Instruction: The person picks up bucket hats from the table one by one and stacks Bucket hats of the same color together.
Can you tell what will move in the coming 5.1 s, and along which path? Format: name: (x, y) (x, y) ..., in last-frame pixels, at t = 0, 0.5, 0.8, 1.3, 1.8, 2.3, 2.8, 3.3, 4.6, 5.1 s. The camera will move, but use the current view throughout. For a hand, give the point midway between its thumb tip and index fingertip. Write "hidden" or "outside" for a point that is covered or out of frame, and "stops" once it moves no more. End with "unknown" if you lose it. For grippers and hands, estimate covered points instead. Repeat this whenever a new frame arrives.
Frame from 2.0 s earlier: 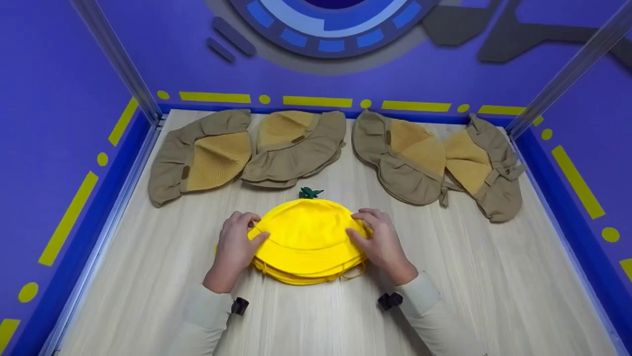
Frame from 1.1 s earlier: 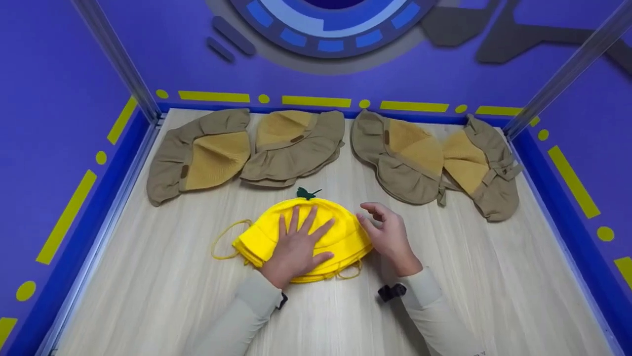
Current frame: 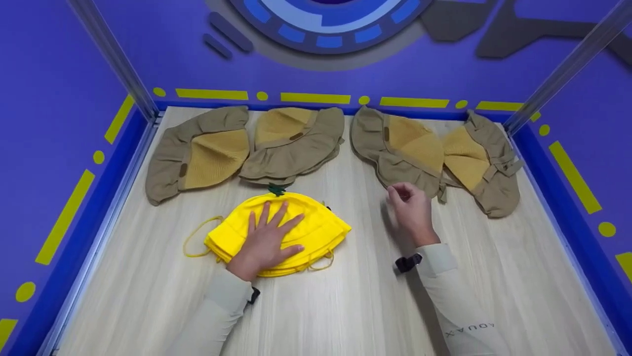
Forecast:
khaki bucket hat with knit crown: (400, 155) (400, 155) (400, 155) (400, 154) (406, 152) (410, 150) (405, 152) (392, 186) (414, 195) (399, 206)
right hand: (392, 192) (412, 173) (434, 166) (430, 172) (432, 155) (432, 159) (438, 172) (433, 202) (453, 193) (439, 199)

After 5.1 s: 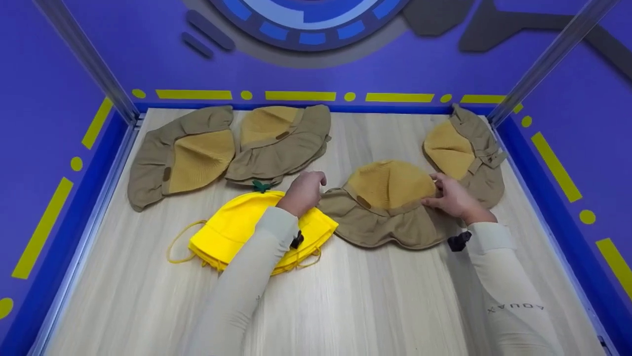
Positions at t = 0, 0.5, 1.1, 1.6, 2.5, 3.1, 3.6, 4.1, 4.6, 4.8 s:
khaki bucket hat with knit crown: (466, 154) (466, 154) (466, 154) (466, 154) (464, 145) (467, 137) (448, 134) (428, 139) (409, 161) (404, 170)
left hand: (324, 193) (321, 199) (380, 208) (399, 213) stops
right hand: (427, 193) (421, 202) (429, 189) (452, 173) (477, 175) (502, 161) (493, 152) (477, 157) (460, 171) (454, 176)

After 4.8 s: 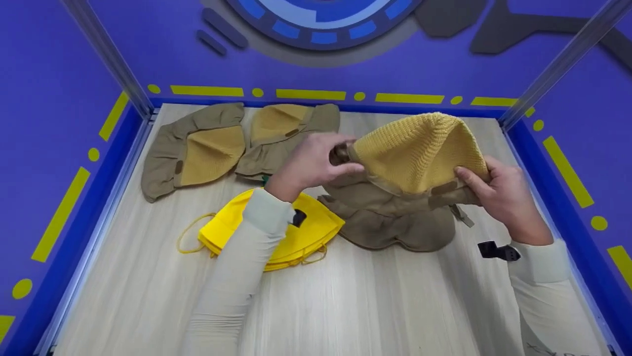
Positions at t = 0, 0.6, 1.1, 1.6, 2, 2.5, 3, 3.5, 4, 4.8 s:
khaki bucket hat with knit crown: (412, 166) (413, 180) (417, 179) (406, 191) (399, 197) (397, 199) stops
left hand: (365, 160) (360, 170) (364, 171) (356, 188) (355, 194) (350, 196) (350, 190) (323, 177) (276, 154) (265, 160)
right hand: (462, 176) (467, 192) (485, 197) (472, 192) (459, 203) (456, 197) (374, 204) (374, 205) unknown

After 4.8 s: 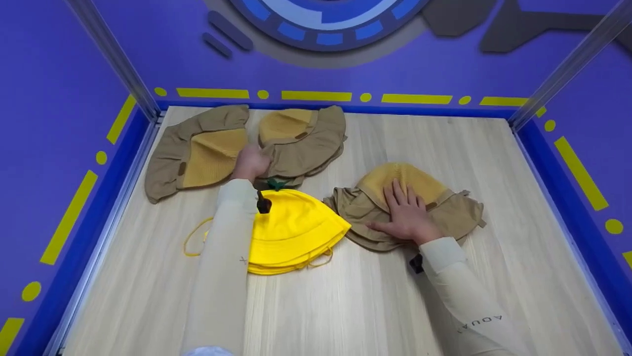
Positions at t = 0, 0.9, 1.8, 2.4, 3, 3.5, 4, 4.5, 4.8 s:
khaki bucket hat with knit crown: (298, 143) (302, 122) (351, 131) (385, 149) (420, 172) (412, 196) (406, 197) stops
left hand: (271, 162) (281, 135) (288, 158) (307, 164) (347, 167) (349, 190) (345, 198) (348, 195) (349, 202)

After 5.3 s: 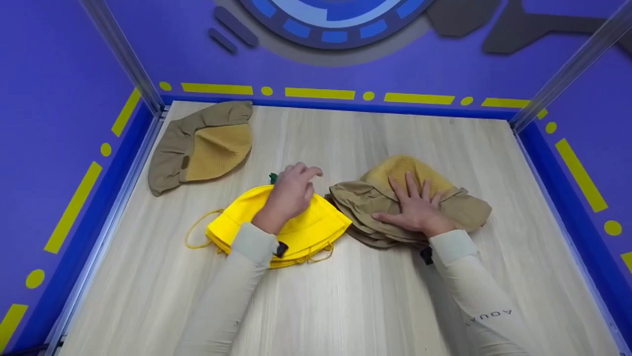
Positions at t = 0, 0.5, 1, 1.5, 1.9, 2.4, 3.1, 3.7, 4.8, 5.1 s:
khaki bucket hat with knit crown: (200, 146) (200, 146) (200, 146) (204, 143) (206, 134) (229, 116) (291, 107) (355, 124) (383, 138) (389, 141)
left hand: (319, 182) (225, 160) (213, 171) (198, 170) (187, 162) (191, 141) (247, 133) (316, 155) (340, 200) (320, 200)

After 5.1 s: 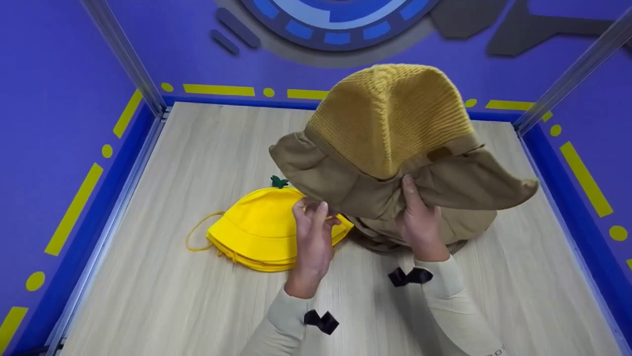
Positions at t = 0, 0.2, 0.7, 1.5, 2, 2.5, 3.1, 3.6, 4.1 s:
khaki bucket hat with knit crown: (393, 146) (396, 150) (386, 162) (391, 166) (411, 177) (418, 194) stops
left hand: (323, 204) (300, 183) (283, 173) (304, 162) (331, 168) (351, 183) (343, 187) (327, 194) (307, 222)
right hand: (408, 176) (408, 178) (402, 188) (489, 166) (505, 175) (504, 197) (492, 199) (429, 182) (395, 209)

